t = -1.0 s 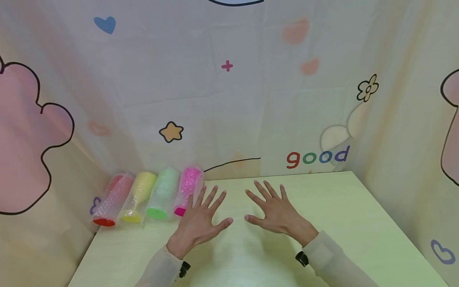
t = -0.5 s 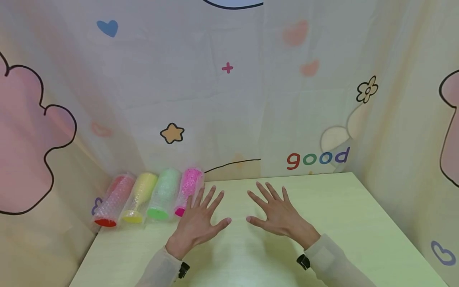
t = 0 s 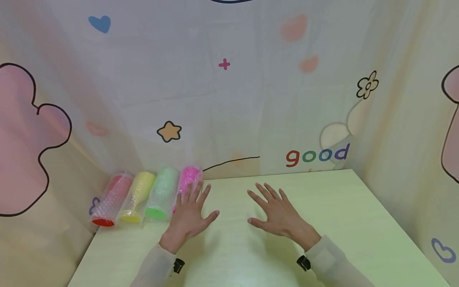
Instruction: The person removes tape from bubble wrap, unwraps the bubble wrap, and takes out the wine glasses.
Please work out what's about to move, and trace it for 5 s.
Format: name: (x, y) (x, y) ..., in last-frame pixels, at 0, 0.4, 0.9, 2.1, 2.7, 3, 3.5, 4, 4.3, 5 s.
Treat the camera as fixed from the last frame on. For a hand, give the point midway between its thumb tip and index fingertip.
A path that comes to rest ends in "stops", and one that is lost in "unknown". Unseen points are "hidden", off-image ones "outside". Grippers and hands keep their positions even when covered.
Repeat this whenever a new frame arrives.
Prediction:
pink wine glass: (189, 183) (189, 183) (189, 183) (196, 192) (209, 200) (217, 205) (225, 214) (232, 219) (234, 221) (238, 221)
clear bubble wrap sheet: (190, 183) (190, 183) (190, 183) (200, 196) (212, 204) (220, 209) (228, 217) (233, 222) (236, 224) (240, 226)
left hand: (217, 194) (208, 189) (203, 190) (206, 198) unknown

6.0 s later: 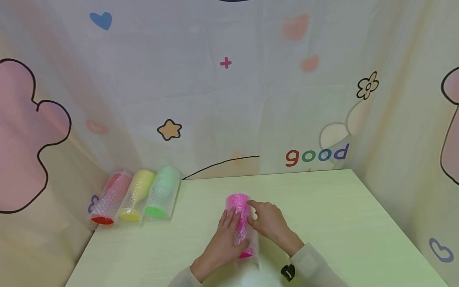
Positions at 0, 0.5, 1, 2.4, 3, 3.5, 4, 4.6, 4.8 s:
pink wine glass: (242, 223) (242, 223) (241, 223) (242, 227) (242, 228) (241, 228) (241, 228) (241, 232) (240, 233)
clear bubble wrap sheet: (244, 227) (244, 227) (244, 228) (251, 229) (252, 231) (251, 230) (251, 230) (251, 234) (251, 234)
left hand: (246, 220) (247, 218) (244, 219) (253, 214) (251, 216) (251, 213) (254, 214) (252, 217) (251, 218)
right hand: (248, 207) (248, 209) (252, 207) (255, 199) (258, 201) (253, 198) (254, 199) (259, 201) (261, 202)

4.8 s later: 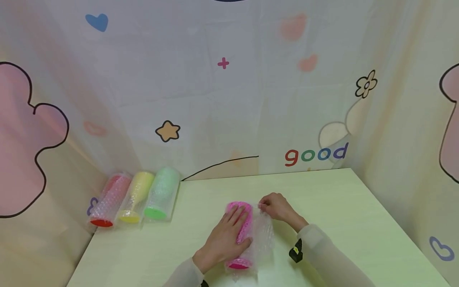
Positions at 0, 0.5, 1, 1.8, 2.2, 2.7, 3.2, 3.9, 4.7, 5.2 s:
clear bubble wrap sheet: (251, 234) (252, 235) (252, 234) (252, 237) (252, 237) (255, 238) (257, 238) (256, 237) (258, 238) (260, 240)
right hand: (260, 202) (258, 197) (254, 199) (260, 201) (263, 201) (252, 194) (250, 199) (265, 194) (275, 194) (267, 207)

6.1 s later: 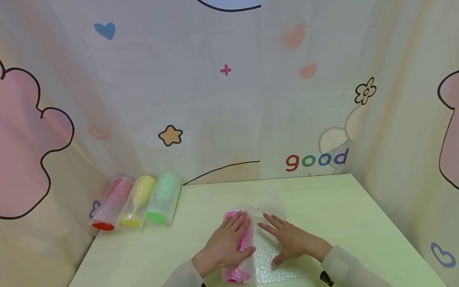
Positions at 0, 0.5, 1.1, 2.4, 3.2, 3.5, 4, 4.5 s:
left hand: (253, 227) (249, 226) (246, 226) (253, 226) (249, 227) (246, 227) (243, 228) (247, 227)
right hand: (264, 237) (270, 241) (272, 243) (261, 214) (265, 189) (267, 187) (273, 186) (266, 202)

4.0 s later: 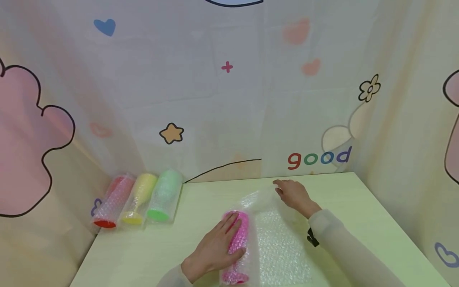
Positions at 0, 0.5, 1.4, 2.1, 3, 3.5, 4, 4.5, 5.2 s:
left hand: (244, 226) (248, 225) (248, 226) (246, 221) (242, 224) (232, 226) (225, 229) (221, 234) (217, 237)
right hand: (274, 184) (267, 201) (268, 235) (273, 235) (275, 237) (280, 238) unknown

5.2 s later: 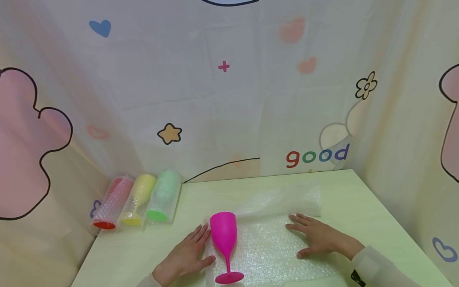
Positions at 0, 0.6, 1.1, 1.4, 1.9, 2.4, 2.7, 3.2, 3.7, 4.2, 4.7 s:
left hand: (217, 236) (215, 237) (217, 237) (218, 236) (217, 234) (216, 236) (216, 240) (216, 239) (218, 242) (217, 242) (223, 255)

